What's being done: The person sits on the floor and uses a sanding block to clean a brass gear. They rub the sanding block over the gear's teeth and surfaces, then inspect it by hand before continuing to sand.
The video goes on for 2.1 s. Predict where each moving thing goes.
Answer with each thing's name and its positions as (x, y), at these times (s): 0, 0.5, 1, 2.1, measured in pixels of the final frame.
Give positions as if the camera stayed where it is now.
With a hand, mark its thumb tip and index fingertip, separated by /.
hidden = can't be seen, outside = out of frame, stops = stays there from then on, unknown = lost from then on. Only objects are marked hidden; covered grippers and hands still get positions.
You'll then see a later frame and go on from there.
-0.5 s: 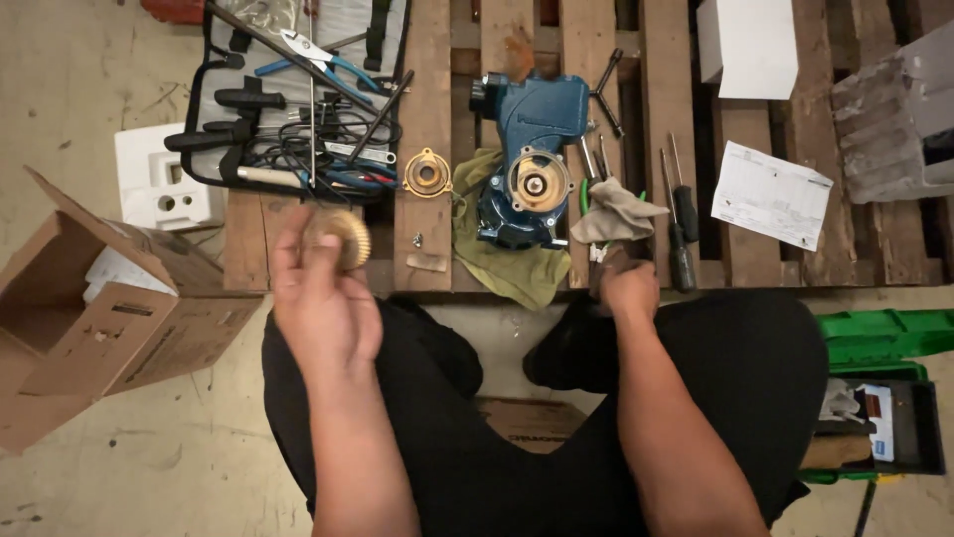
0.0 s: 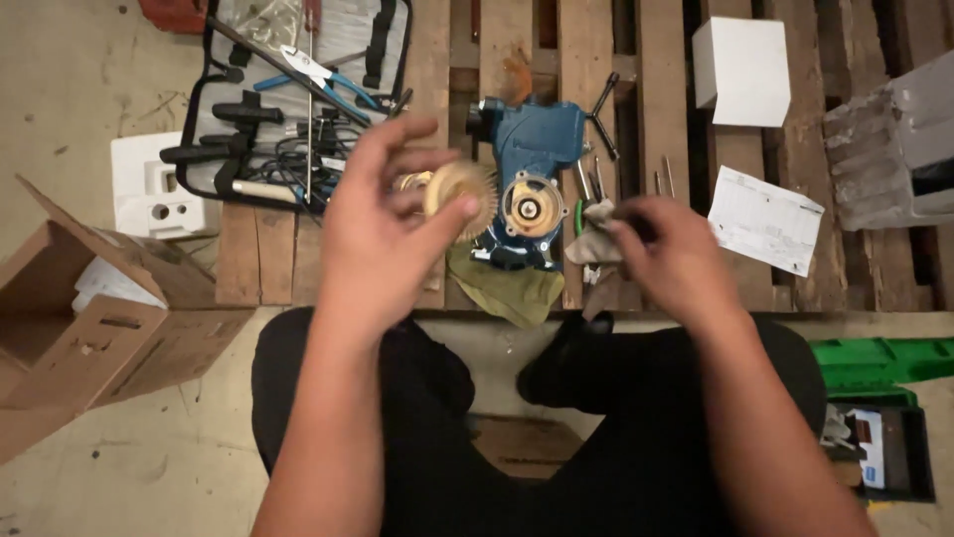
brass gear: (461, 200) (447, 175) (481, 191) (444, 184)
small dark sanding block: (638, 227) (528, 207) (527, 205) hidden
left hand: (475, 206)/(434, 126) (451, 168)/(423, 135) (485, 185)/(464, 156) (449, 177)/(437, 155)
right hand: (612, 227)/(614, 215) (525, 211)/(536, 207) (524, 208)/(529, 204) (517, 213)/(542, 216)

